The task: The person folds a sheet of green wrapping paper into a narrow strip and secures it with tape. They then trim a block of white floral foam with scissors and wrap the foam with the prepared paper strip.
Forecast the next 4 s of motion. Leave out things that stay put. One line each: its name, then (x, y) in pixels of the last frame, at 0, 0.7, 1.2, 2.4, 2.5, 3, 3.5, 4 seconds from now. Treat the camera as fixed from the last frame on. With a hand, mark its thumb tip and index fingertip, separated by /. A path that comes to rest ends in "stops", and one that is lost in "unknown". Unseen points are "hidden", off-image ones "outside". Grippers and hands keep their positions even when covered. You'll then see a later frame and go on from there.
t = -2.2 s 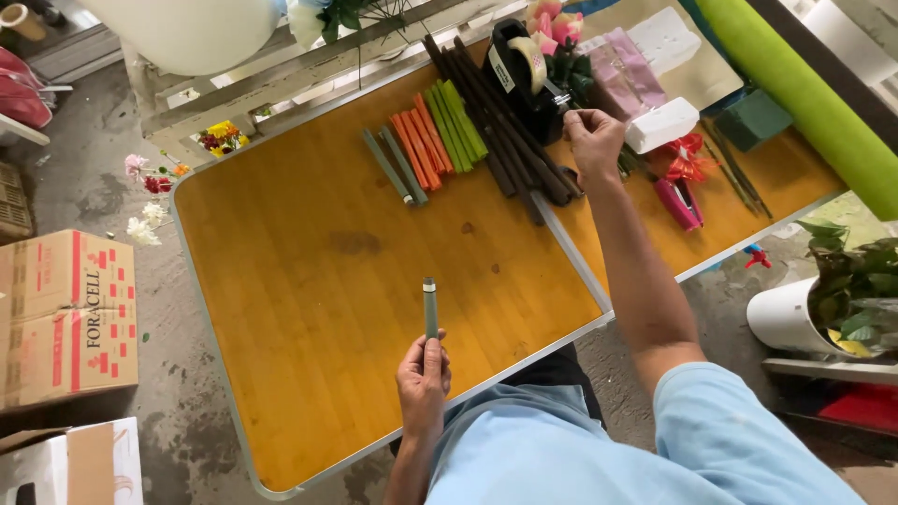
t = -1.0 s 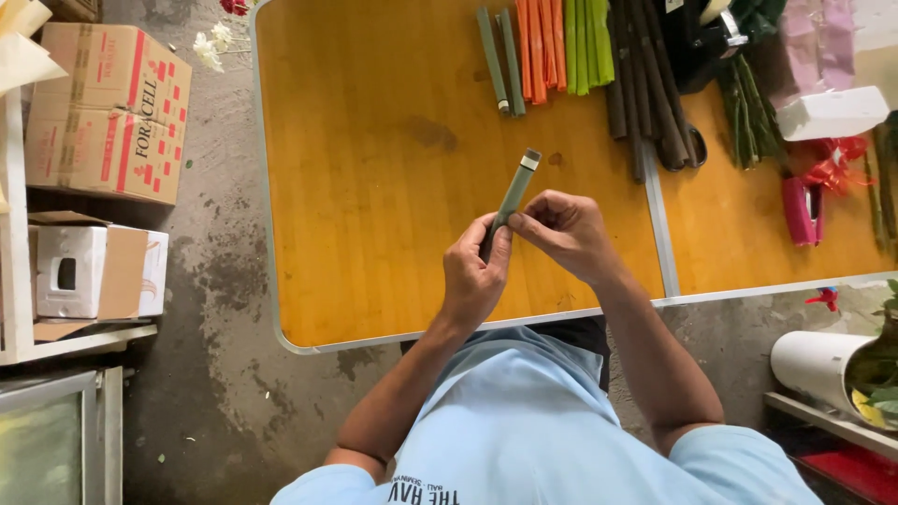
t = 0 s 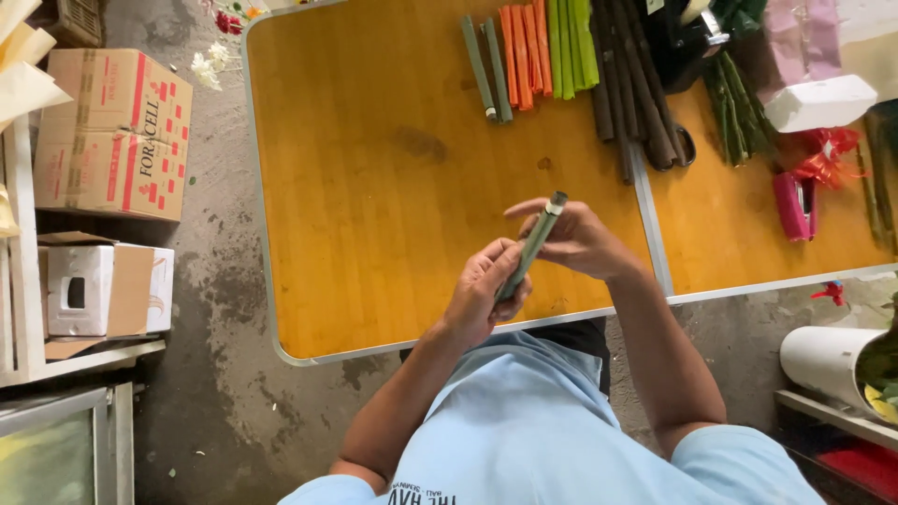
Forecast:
grey-green rolled paper strip: (533, 244) (601, 196) (635, 219) (562, 328) (551, 302) (496, 236) (479, 47) (496, 41)
left hand: (514, 248)/(522, 256) (599, 194)/(604, 192) (631, 233)/(625, 214) (526, 360)/(531, 299) (522, 338)/(517, 283) (493, 265)/(492, 250) (488, 81)/(477, 73) (523, 73)/(491, 45)
right hand: (519, 254)/(504, 213) (607, 204)/(609, 180) (653, 234)/(661, 207) (555, 357)/(552, 324) (548, 322)/(545, 288) (500, 236)/(524, 197) (508, 181)/(511, 165) (691, 144)/(699, 131)

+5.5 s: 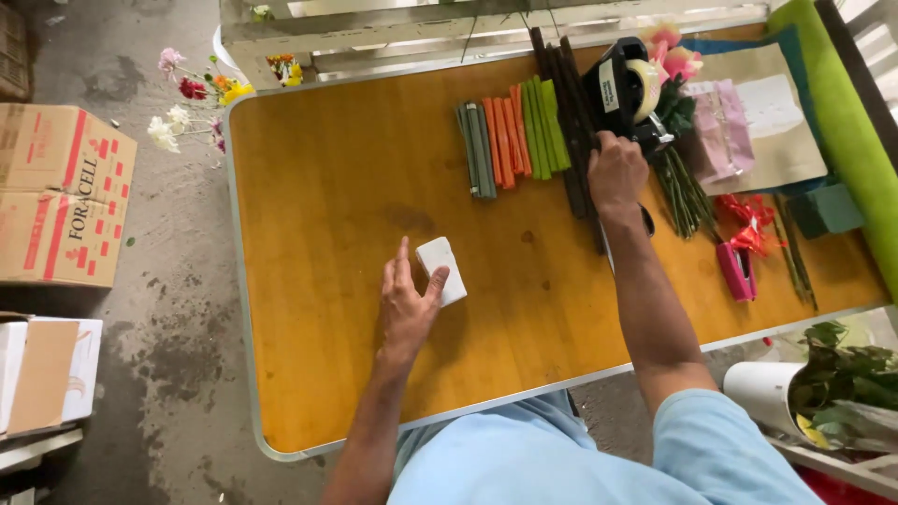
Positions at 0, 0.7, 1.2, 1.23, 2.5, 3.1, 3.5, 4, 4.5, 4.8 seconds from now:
dark brown paper tube: hidden (473, 271) (488, 314) (489, 321) (467, 358) (491, 355) (484, 339) (479, 345) (491, 335) (481, 334)
left hand: (444, 267)/(402, 239) (489, 289)/(487, 273) (482, 301)/(481, 284) (481, 302)/(483, 284) (474, 298)/(481, 310) (488, 309)/(483, 306) (481, 301)/(459, 280) (485, 305)/(473, 290) (487, 309)/(472, 283) (481, 306)/(463, 269)
right hand: (594, 153)/(599, 140) (489, 294)/(481, 290) (481, 302)/(477, 303) (481, 303)/(478, 302) (486, 289)/(484, 283) (482, 293)/(477, 290) (475, 280)/(468, 278) (468, 288)/(468, 276) (467, 282)/(468, 272) (485, 293)/(477, 272)

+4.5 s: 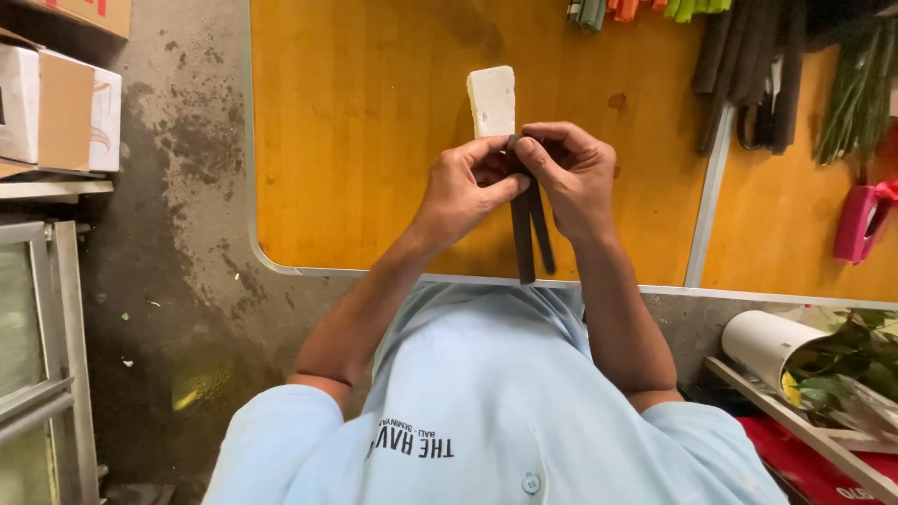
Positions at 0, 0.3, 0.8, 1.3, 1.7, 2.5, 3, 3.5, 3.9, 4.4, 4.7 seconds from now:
dark brown paper tube: (526, 213) (514, 209) (545, 169) (554, 194) (556, 139) (492, 96) (490, 118) (514, 136) (526, 159) (546, 223) (530, 213)
left hand: (533, 181)/(524, 142) (527, 175)/(520, 120) (563, 148)/(561, 144) (553, 170)/(556, 136) (545, 152)/(573, 137) (490, 94)/(526, 85) (472, 105)/(507, 109) (479, 102)/(504, 94) (482, 153)/(459, 139) (551, 225)/(556, 219) (547, 229)/(548, 215)
right hand: (519, 139)/(526, 125) (537, 160)/(537, 129) (572, 181)/(583, 150) (557, 230)/(550, 226) (548, 218)/(538, 216) (537, 198)/(551, 185) (553, 194)/(580, 173) (573, 195)/(588, 188) (613, 159)/(647, 144) (574, 163)/(603, 144) (540, 149)/(558, 126)

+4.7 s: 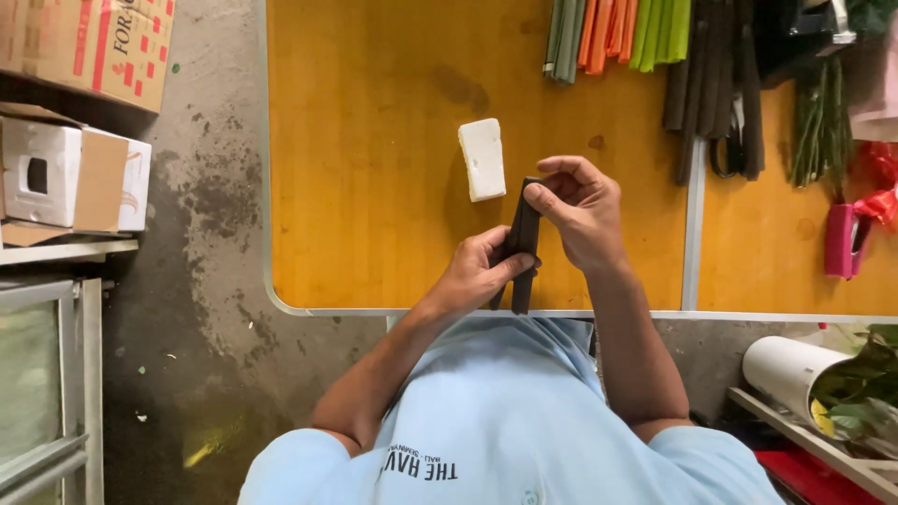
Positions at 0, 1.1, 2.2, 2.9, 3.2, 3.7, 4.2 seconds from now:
white foam block: (483, 160) (483, 160) (492, 170) (513, 219) (505, 231) (485, 218) (485, 216)
dark brown paper tube: (522, 245) (506, 242) (518, 240) (530, 254) (525, 267) (523, 255) (524, 259)
left hand: (538, 259)/(539, 246) (526, 289)/(514, 286) (516, 161)/(483, 128) (504, 186)/(517, 153) (517, 204)/(520, 175) (489, 183)/(493, 158) (487, 179)/(495, 158)
right hand: (526, 187)/(540, 166) (512, 181)/(521, 170) (521, 173)/(527, 165) (541, 184)/(547, 179) (536, 192)/(543, 186) (543, 178)/(548, 174) (541, 184)/(548, 180)

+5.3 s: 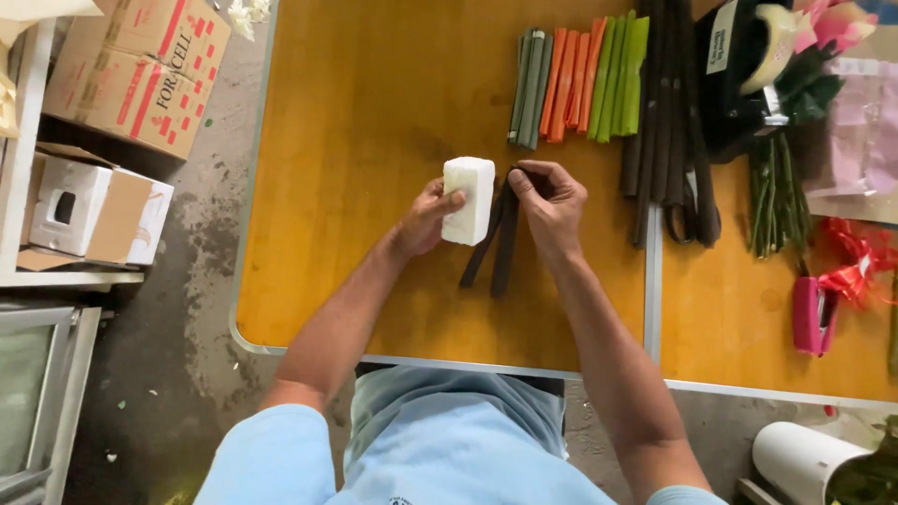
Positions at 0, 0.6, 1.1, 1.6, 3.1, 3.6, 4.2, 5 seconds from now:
white foam block: (467, 199) (494, 232) (482, 175) (460, 158) (370, 214) (402, 225) (409, 237) (416, 243)
dark brown paper tube: (500, 233) (515, 189) (476, 139) stops
black-handled scissors: (689, 201) (689, 201) (689, 201) (695, 184) (449, 283) (460, 292) (467, 299) (469, 300)
dark brown paper tube: hidden hidden hidden (656, 93) (632, 148) stops
left hand: (469, 195)/(483, 187) (504, 241)/(507, 227) (499, 165)/(491, 168) (462, 143)/(469, 146) (333, 201)/(374, 174) (373, 214)/(404, 211) (383, 231)/(407, 229) (407, 244)/(427, 230)
right hand: (511, 169)/(519, 161) (530, 165)/(536, 161) (679, 226)/(681, 217) (687, 212)/(703, 201) (421, 330)/(453, 293) (433, 332)/(463, 305) (447, 333)/(473, 314) (450, 332)/(479, 323)

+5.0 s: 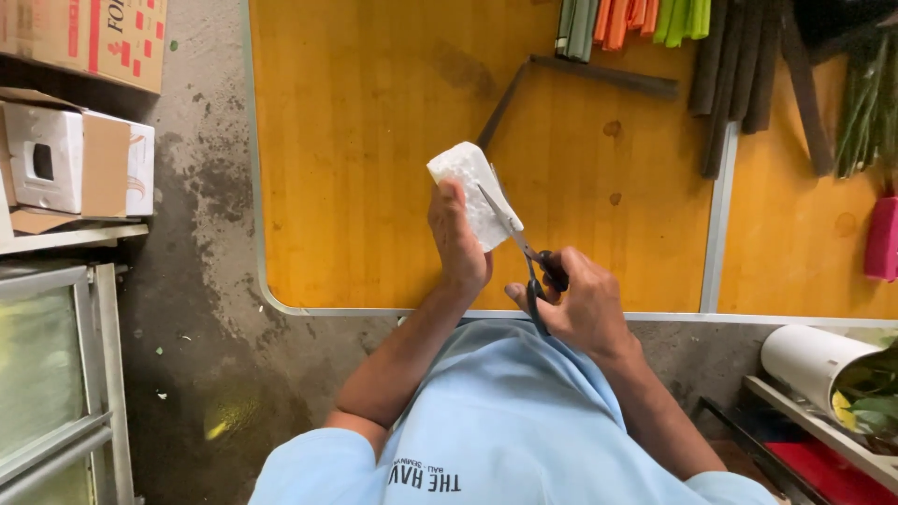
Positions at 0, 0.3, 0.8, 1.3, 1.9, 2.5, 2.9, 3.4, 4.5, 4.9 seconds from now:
white foam block: (476, 196) (489, 207) (491, 216) (498, 220) (517, 224) (512, 201) (551, 163) (509, 161) (514, 191) (512, 186)
black-handled scissors: (528, 251) (529, 245) (527, 247) (531, 240) (546, 229) (615, 192) (675, 181) (640, 191) (606, 133) (610, 145)
left hand: (467, 198)/(486, 180) (467, 202)/(486, 186) (471, 201)/(492, 194) (486, 205)/(503, 194) (518, 213)/(524, 204) (490, 170)/(527, 176) (577, 190)/(533, 130) (502, 157)/(506, 121) (503, 176)/(509, 144) (488, 172)/(502, 134)
right hand: (513, 288)/(543, 277) (513, 284)/(546, 276) (513, 281)/(545, 276) (513, 279)/(545, 274) (523, 263)/(549, 268) (577, 221)/(592, 213) (631, 203)/(651, 199) (595, 221)/(613, 207) (567, 149)/(600, 151) (563, 175)/(596, 167)

